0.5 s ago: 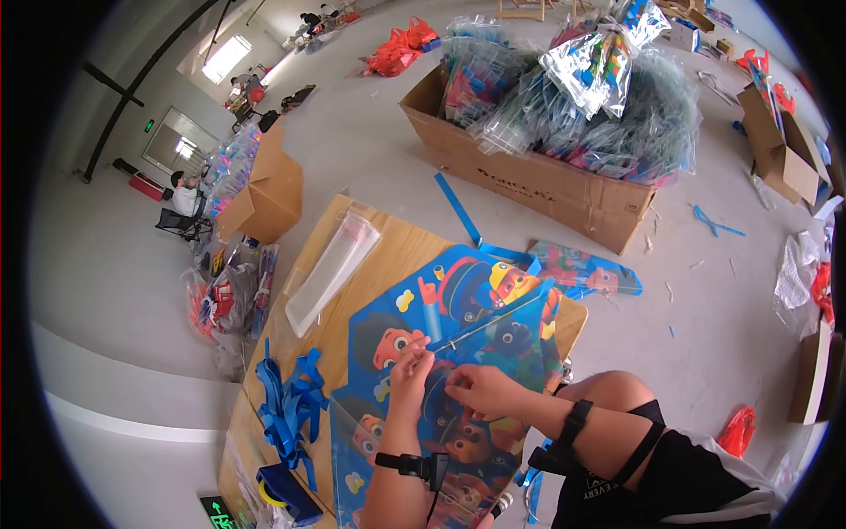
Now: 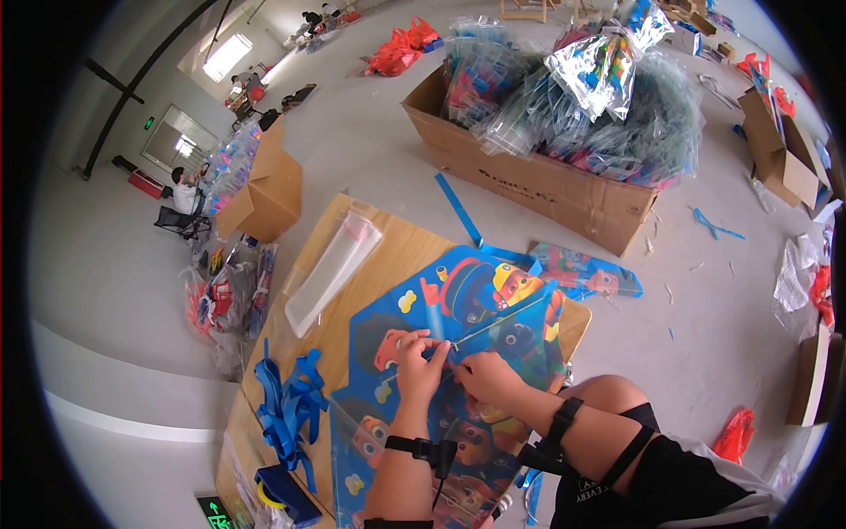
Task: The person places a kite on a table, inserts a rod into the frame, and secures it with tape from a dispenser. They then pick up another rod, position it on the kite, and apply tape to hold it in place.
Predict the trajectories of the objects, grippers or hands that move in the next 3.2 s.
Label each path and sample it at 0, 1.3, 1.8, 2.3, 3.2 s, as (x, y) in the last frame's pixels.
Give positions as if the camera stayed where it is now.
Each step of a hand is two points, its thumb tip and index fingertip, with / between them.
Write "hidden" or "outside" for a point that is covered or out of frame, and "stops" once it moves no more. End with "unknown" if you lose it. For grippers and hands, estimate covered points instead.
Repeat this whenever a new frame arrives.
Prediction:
blue cartoon-print kite: (446, 390) (410, 412) (406, 420) (396, 444) hidden
left hand: (448, 346)/(439, 348) (450, 343)/(440, 344) (431, 348)/(422, 341) (451, 371)/(448, 351) outside
right hand: (459, 366)/(465, 384) (463, 377)/(474, 375) (504, 386)/(490, 354) (515, 386)/(503, 357) unknown

